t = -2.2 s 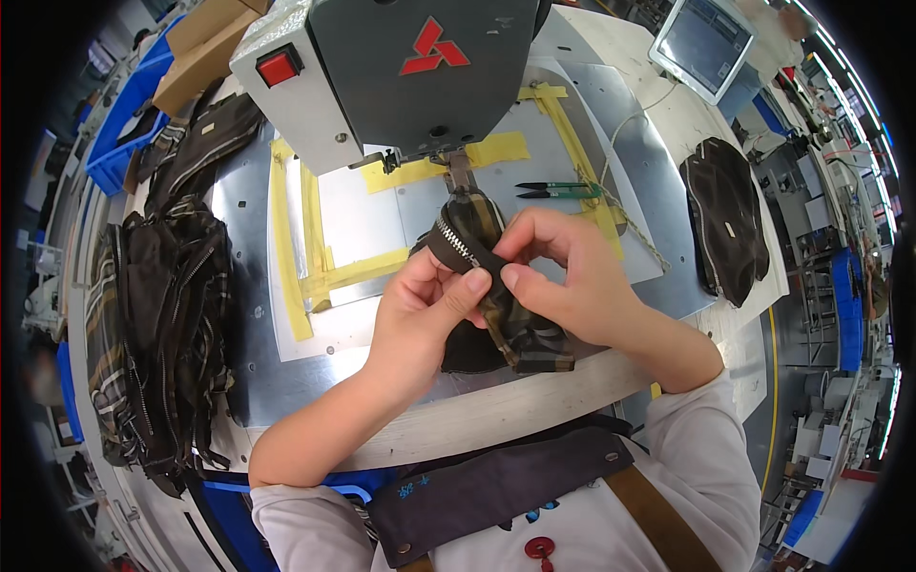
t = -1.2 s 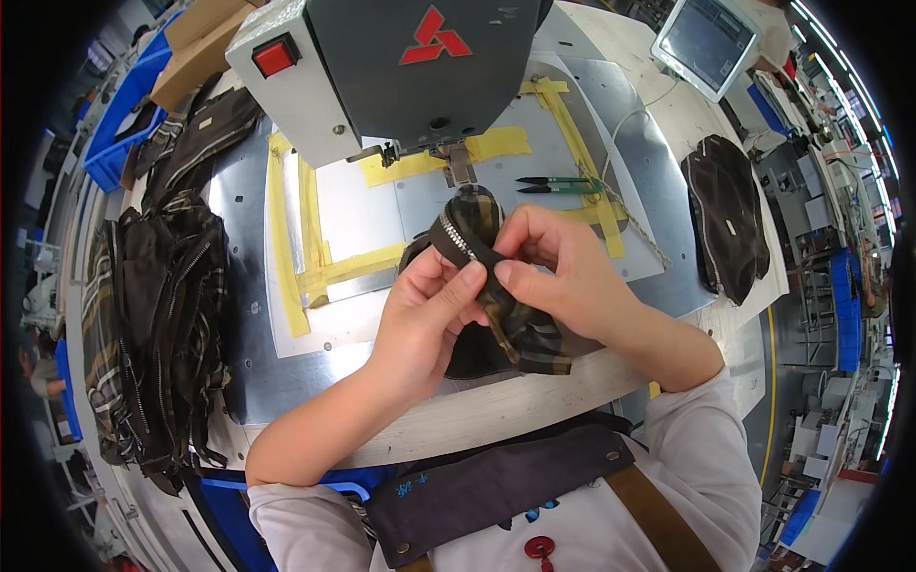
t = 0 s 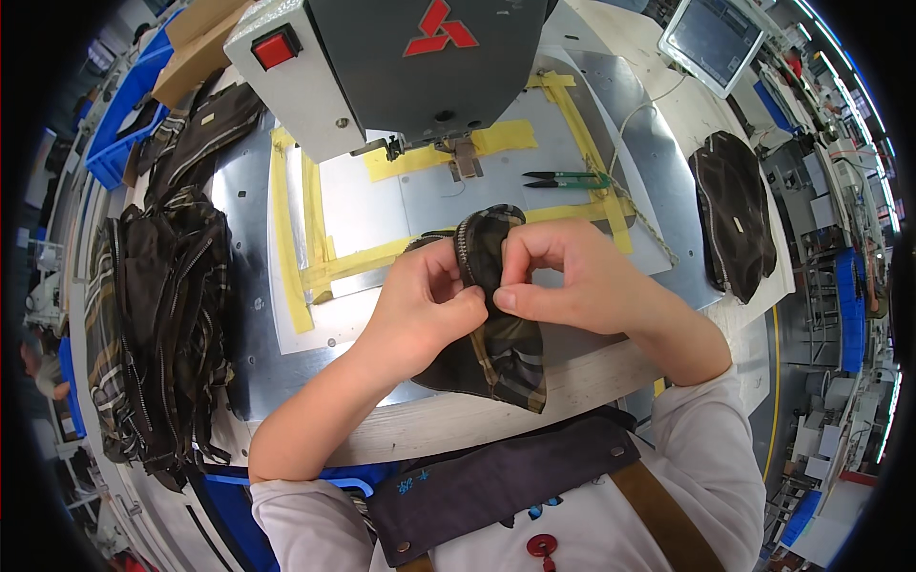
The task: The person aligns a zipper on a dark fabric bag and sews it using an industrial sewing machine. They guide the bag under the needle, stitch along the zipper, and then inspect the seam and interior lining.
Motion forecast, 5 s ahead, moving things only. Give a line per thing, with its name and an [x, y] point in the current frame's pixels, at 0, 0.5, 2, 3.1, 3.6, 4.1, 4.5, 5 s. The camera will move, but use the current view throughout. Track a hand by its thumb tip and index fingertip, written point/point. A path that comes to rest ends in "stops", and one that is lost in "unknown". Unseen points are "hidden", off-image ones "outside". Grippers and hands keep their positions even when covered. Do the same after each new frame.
dark zippered bag with plaid lining: [490, 320] [492, 319] [485, 320] [505, 335] [505, 340] [492, 342] stops
left hand: [482, 292]/[494, 276] [486, 279]/[504, 260] [489, 282]/[489, 262] [488, 279]/[498, 268] [474, 270]/[487, 259] [476, 290]/[487, 261] [470, 302]/[486, 275] [473, 283]/[478, 262]
right hand: [497, 302]/[514, 296] [510, 285]/[524, 283] [512, 285]/[518, 269] [503, 284]/[520, 275] [510, 290]/[522, 285] [495, 300]/[515, 296] [491, 309]/[515, 305] [497, 288]/[517, 294]

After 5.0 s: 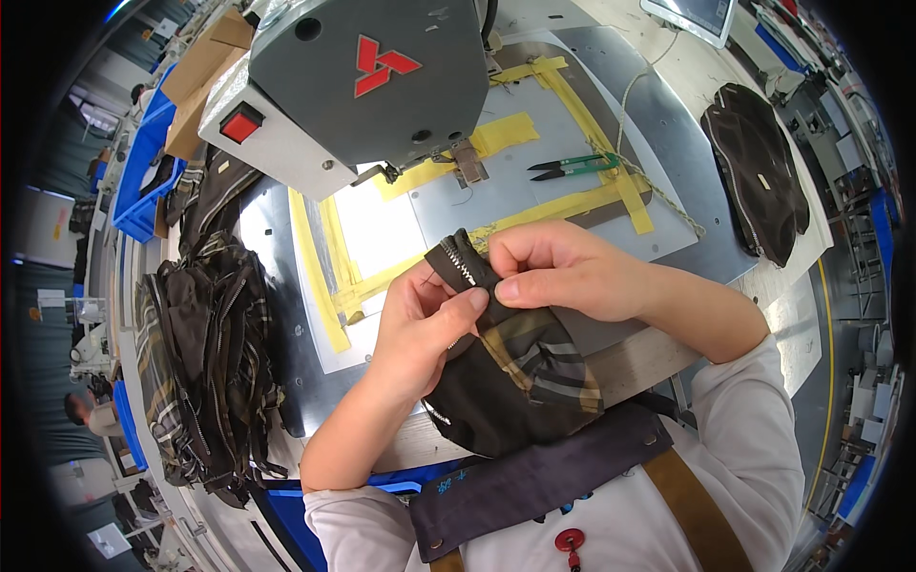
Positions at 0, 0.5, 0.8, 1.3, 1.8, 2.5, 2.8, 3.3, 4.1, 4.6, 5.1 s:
dark zippered bag with plaid lining: [505, 350] [505, 350] [507, 346] [510, 342] [511, 343] [515, 300] [531, 304] [540, 314] [556, 304] [553, 290] [517, 217]
left hand: [478, 292]/[483, 270] [480, 289]/[482, 273] [499, 296]/[500, 275] [486, 284]/[497, 267] [495, 287]/[505, 274] [473, 283]/[495, 276] [476, 284]/[483, 282] [473, 297]/[476, 301] [496, 308]/[480, 296] [499, 312]/[491, 320] [481, 288]/[492, 277]
right hand: [499, 294]/[522, 296] [505, 292]/[519, 290] [509, 295]/[527, 283] [505, 278]/[519, 275] [511, 288]/[529, 279] [540, 257]/[511, 230] [538, 264]/[519, 253] [533, 263]/[522, 270] [544, 289]/[554, 304] [551, 275]/[552, 280] [495, 295]/[516, 282]

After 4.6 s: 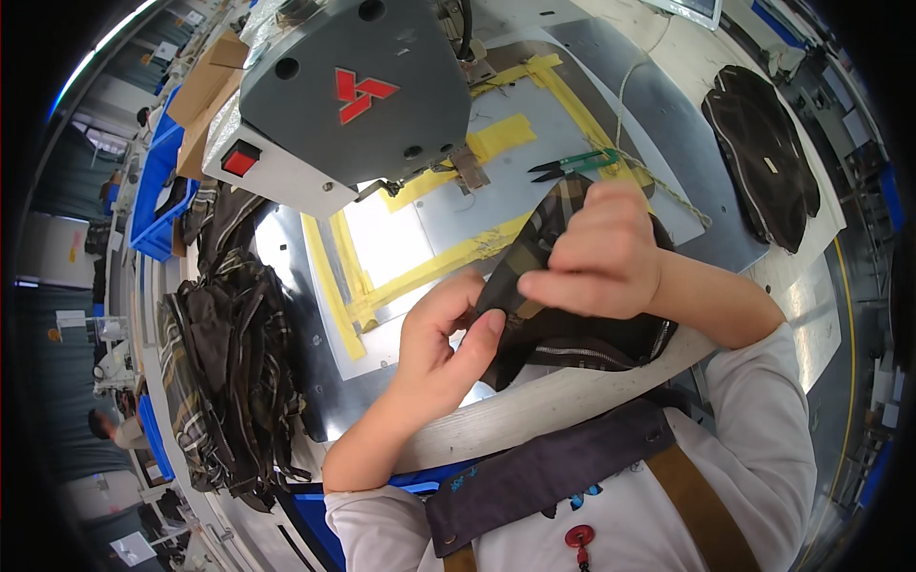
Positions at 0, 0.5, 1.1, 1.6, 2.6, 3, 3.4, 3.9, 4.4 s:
dark zippered bag with plaid lining: [551, 293] [513, 223] [508, 239] [512, 238] [519, 235] stops
left hand: [501, 316]/[494, 324] [481, 294]/[493, 283] [485, 294]/[505, 280] [474, 293]/[512, 287] [507, 304]/[523, 292] [496, 302]/[520, 285] [512, 302]/[523, 287] [497, 306]/[522, 284] [507, 303]/[524, 292]
right hand: [548, 278]/[547, 283] [495, 300]/[516, 286] [507, 308]/[514, 312] [511, 307]/[491, 316] [525, 299]/[517, 315] [525, 307]/[494, 307] [514, 307]/[513, 315] [525, 303]/[510, 311] [515, 310]/[517, 314]

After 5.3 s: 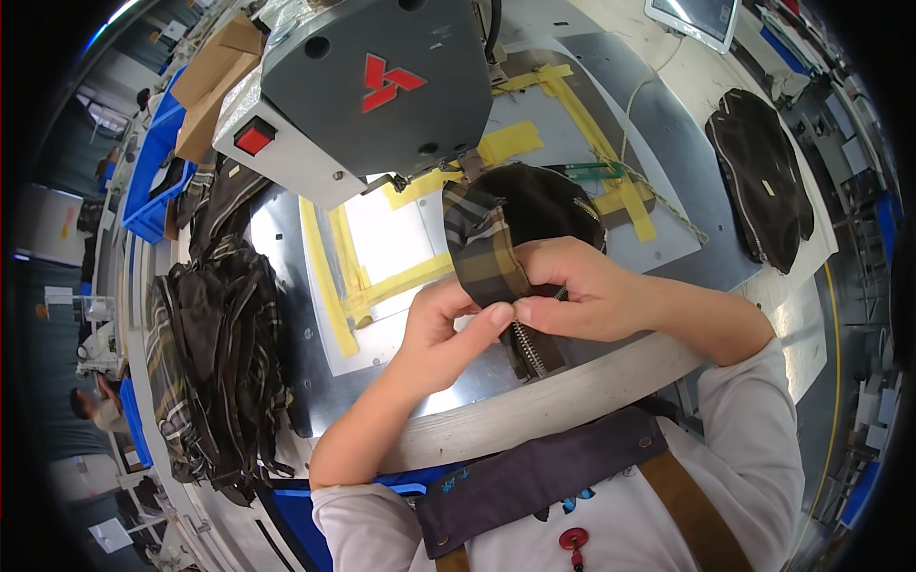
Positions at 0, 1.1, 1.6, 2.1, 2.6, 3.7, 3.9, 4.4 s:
dark zippered bag with plaid lining: [515, 240] [502, 244] [500, 240] [500, 256] [497, 257] [522, 235] [511, 292] [548, 316]
left hand: [494, 300]/[521, 287] [501, 316]/[530, 283] [514, 315]/[529, 281] [528, 308]/[543, 305] [517, 305]/[544, 308] [543, 361]/[484, 265] [462, 306]/[422, 235] [455, 236]/[458, 223]
right hand: [515, 307]/[511, 308] [527, 287]/[517, 308] [534, 281]/[525, 300] [528, 254]/[537, 272] [525, 251]/[537, 274] [545, 256]/[551, 273] [538, 308]/[517, 271] [544, 203]/[528, 220]

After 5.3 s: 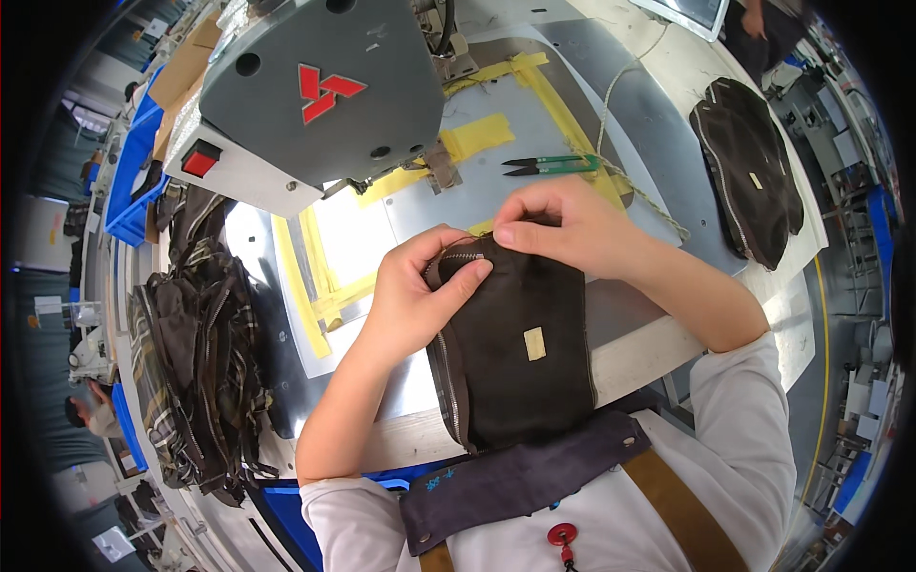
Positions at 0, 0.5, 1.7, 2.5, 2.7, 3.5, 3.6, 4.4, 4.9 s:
dark zippered bag with plaid lining: [511, 340] [506, 331] [494, 314] [492, 319] [492, 320] [492, 321] [491, 321] [483, 314] [499, 332]
left hand: [484, 262]/[478, 253] [484, 261]/[480, 262] [486, 274]/[495, 280] [493, 276]/[500, 273] [493, 273]/[502, 270] unknown
right hand: [497, 237]/[502, 242] [496, 252]/[497, 247] [518, 262]/[522, 256] [520, 275]/[509, 250] [520, 274]/[509, 249] [521, 272]/[513, 250] [522, 271]/[512, 251] [501, 281]/[483, 234] [503, 236]/[509, 237]

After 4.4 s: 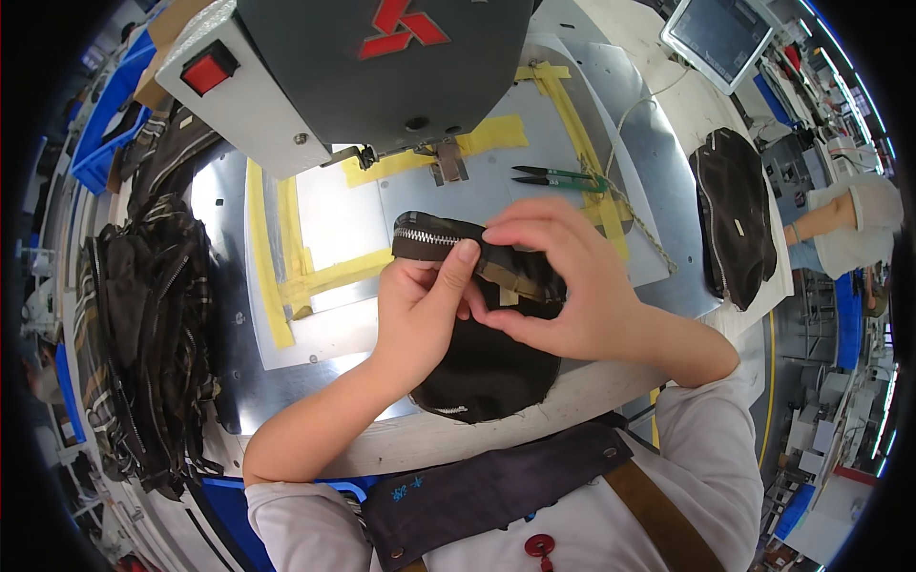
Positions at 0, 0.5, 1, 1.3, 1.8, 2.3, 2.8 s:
dark zippered bag with plaid lining: [487, 322] [506, 344] [508, 345] [505, 347] [515, 348] [494, 355] [493, 353]
left hand: [473, 246]/[488, 267] [485, 243]/[474, 208] [491, 255]/[488, 254] [494, 257]/[492, 256] [493, 264]/[489, 247] [473, 274]/[476, 221] [454, 266]/[453, 207]
right hand: [508, 289]/[505, 237] [524, 242]/[522, 245] [522, 246]/[526, 258] [518, 256]/[521, 265] [516, 233]/[514, 251] [498, 250]/[499, 247] [495, 229]/[481, 237]

